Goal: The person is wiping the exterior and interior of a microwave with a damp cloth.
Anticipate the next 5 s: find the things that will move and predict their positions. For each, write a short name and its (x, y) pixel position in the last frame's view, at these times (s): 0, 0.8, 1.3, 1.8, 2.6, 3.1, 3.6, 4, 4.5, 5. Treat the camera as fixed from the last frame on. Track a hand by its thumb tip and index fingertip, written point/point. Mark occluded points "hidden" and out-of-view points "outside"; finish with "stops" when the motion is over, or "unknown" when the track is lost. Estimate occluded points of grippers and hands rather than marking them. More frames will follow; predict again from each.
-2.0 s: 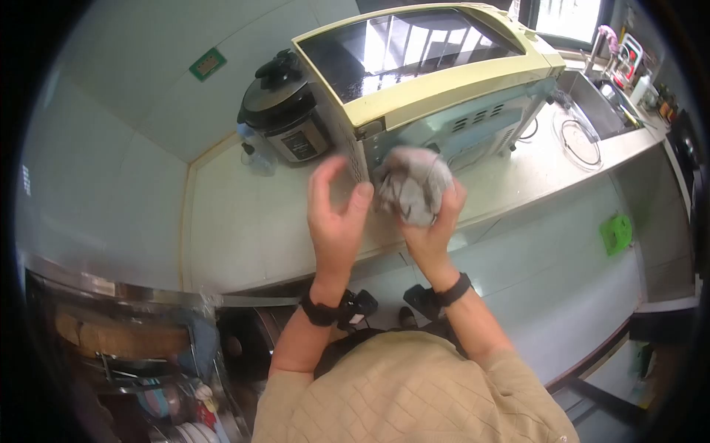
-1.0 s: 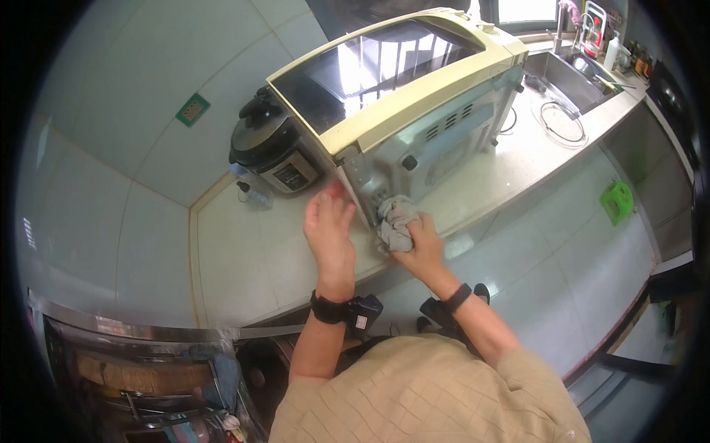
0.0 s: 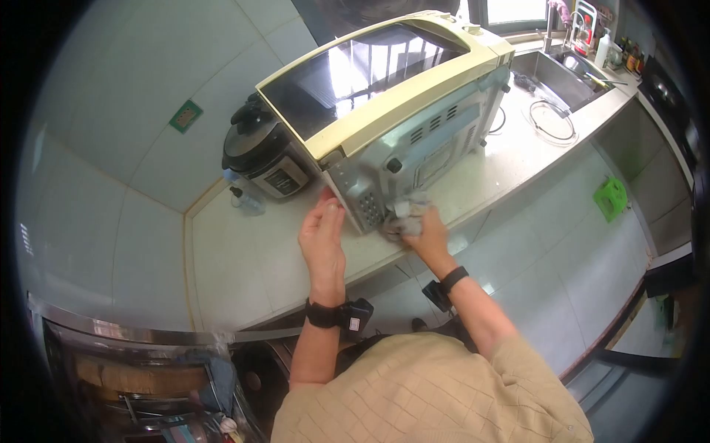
grey cleaning cloth: (406, 217) (457, 188) (425, 203) (411, 221) (398, 227) (487, 123) (487, 121) (444, 116) (473, 104) (422, 147)
left hand: (329, 205)/(333, 202) (355, 198)/(333, 182) (358, 195)/(333, 181) (359, 195)/(335, 184) (361, 195)/(339, 182) (362, 195)/(341, 184) (368, 198)/(342, 185) (367, 175)/(324, 167) (364, 179)/(326, 169) (345, 181)/(328, 166)
right hand: (402, 226)/(415, 206) (457, 179)/(475, 167) (427, 201)/(444, 182) (410, 223)/(422, 201) (390, 250)/(387, 244) (495, 129)/(496, 120) (485, 118)/(487, 103) (418, 154)/(423, 118) (446, 113)/(456, 95) (415, 154)/(412, 125)

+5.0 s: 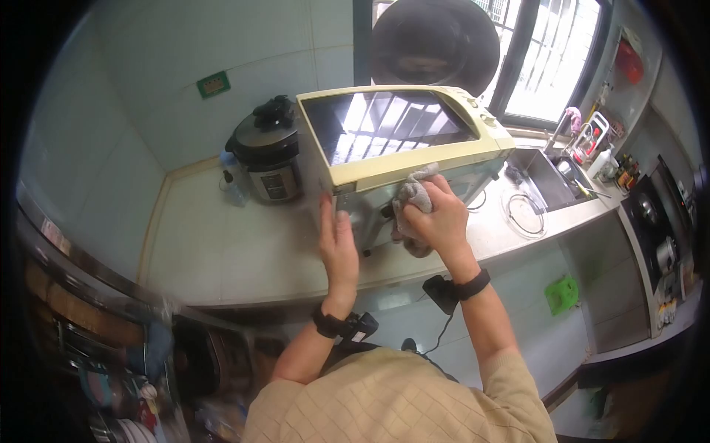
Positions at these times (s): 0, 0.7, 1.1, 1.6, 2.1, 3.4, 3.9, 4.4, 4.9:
grey cleaning cloth: (413, 207) (393, 199) (385, 233) (405, 224) (427, 227) (480, 208) (479, 209) (460, 210) (475, 196)
left hand: (344, 210)/(331, 192) (350, 215)/(335, 193) (370, 248)/(366, 232) (380, 225)/(373, 217) (394, 205)/(383, 195) (457, 191)/(464, 177) (477, 184)/(481, 173) (414, 202)/(424, 189) (442, 158)/(444, 142)
right hand: (405, 210)/(411, 187) (381, 223)/(380, 218) (396, 259)/(388, 233) (418, 231)/(415, 209) (448, 227)/(445, 210) (487, 208)/(485, 194) (488, 214)/(489, 203) (481, 229)/(482, 213) (501, 206)/(496, 199)

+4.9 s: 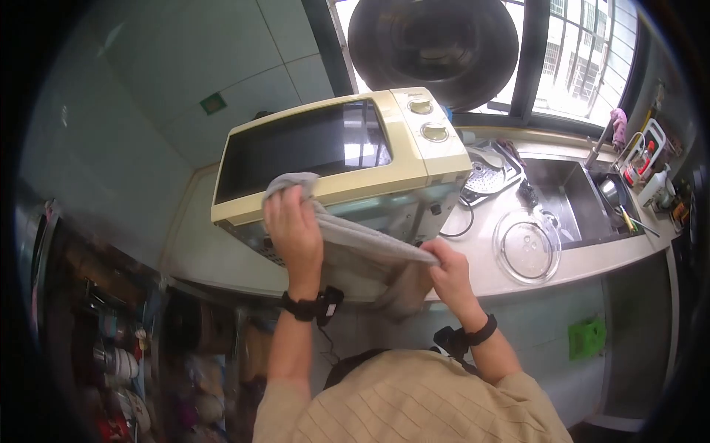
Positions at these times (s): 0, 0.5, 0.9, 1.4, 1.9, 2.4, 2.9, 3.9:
grey cleaning cloth: (366, 244) (411, 216) (377, 209) (299, 165) (311, 168) (304, 170) (347, 152) (342, 186)
left hand: (314, 200)/(308, 182) (358, 176)/(346, 157) (377, 173)/(379, 151) (253, 156)/(246, 155) (298, 168)/(296, 161) (265, 161)/(251, 159) (351, 125)/(351, 109) (341, 201)/(324, 182)
right hand: (431, 254)/(425, 245) (460, 244)/(454, 234) (421, 223)/(416, 196) (324, 188)/(319, 152) (328, 191)/(322, 167) (331, 197)/(332, 163) (344, 199)/(346, 165) (375, 196)/(360, 181)

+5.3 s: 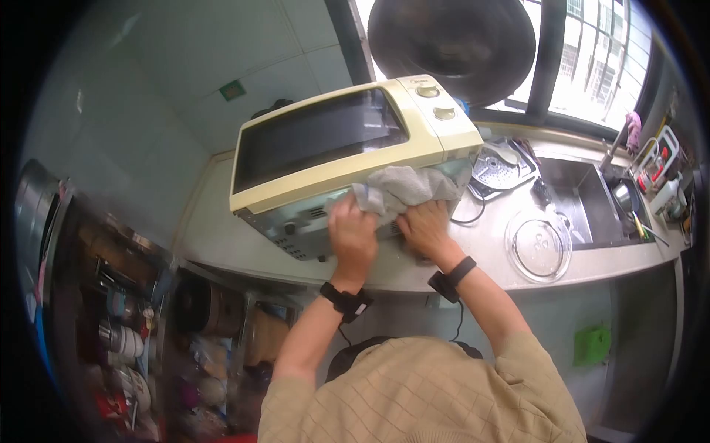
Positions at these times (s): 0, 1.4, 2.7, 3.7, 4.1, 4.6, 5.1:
grey cleaning cloth: (405, 188) (566, 249) (620, 205) (590, 190) (593, 190) (597, 190) (608, 196)
left hand: (370, 218)/(374, 206) (550, 252)/(561, 213) (607, 216)/(608, 200) (591, 186)/(580, 184) (595, 191)/(587, 191) (588, 189)/(589, 190) (602, 188)/(608, 183)
right hand: (398, 215)/(403, 200) (529, 261)/(545, 242) (629, 202)/(625, 186) (592, 153)/(590, 148) (598, 201)/(588, 189) (605, 197)/(598, 179) (617, 181)/(602, 181)

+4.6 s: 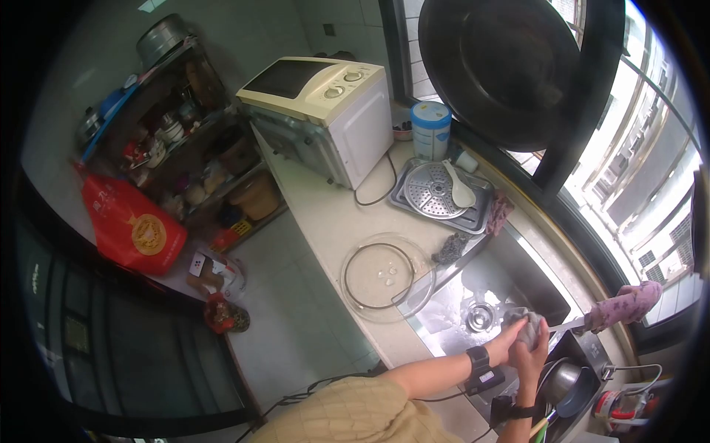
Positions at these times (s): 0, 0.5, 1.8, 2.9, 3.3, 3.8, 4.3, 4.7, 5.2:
grey cleaning cloth: (530, 330) (528, 350) (526, 342) (520, 358) (523, 340) (515, 330) (516, 333) (510, 346) (542, 337)
left hand: (525, 318)/(531, 326) (531, 331)/(545, 338) (523, 360)/(517, 342) (508, 388)/(511, 386) (513, 367)/(520, 367) (521, 325)/(521, 318) (508, 335)/(512, 324) (513, 317)/(522, 313) (550, 332)/(558, 322)
right hand: (522, 344)/(540, 319) (559, 353)/(548, 331) (531, 333)/(537, 327) (530, 339)/(518, 334) (522, 333)/(516, 333) (500, 352)/(518, 332) (517, 345)/(527, 329) (521, 339)/(526, 348) (523, 332)/(536, 319)

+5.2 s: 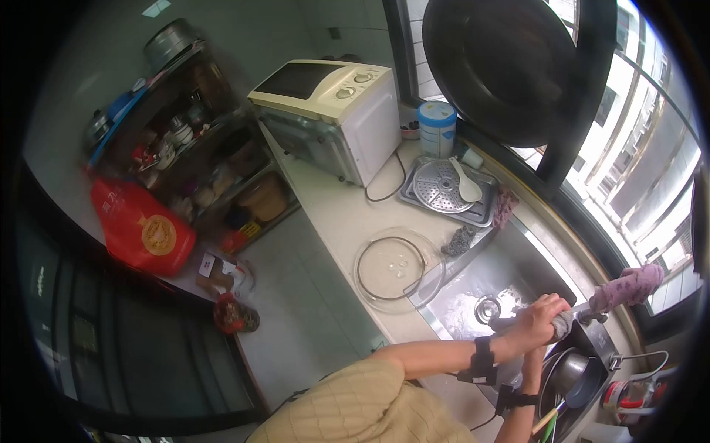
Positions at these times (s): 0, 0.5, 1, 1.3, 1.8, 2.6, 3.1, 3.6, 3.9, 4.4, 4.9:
grey cleaning cloth: (551, 326) (518, 340) (530, 346) (535, 346) (531, 333) (539, 333) (540, 344) (528, 337) (528, 344) (529, 333) (530, 328)
left hand: (559, 319)/(566, 309) (509, 330)/(506, 326) (518, 335)/(525, 331) (525, 333)/(536, 335) (523, 341)/(530, 318) (533, 341)/(533, 324) (531, 308)/(530, 312) (528, 325)/(534, 322) (523, 360)/(527, 359) (515, 352)/(521, 347) (535, 308)/(536, 312)
right hand: (532, 323)/(545, 310) (534, 334)/(533, 328) (570, 352)/(561, 340) (552, 345)/(548, 325) (544, 329)/(538, 322) (553, 327)/(548, 314) (555, 325)/(556, 317) (549, 331)/(536, 329) (537, 319)/(523, 327) (532, 318)/(527, 323) (525, 334)/(539, 316)

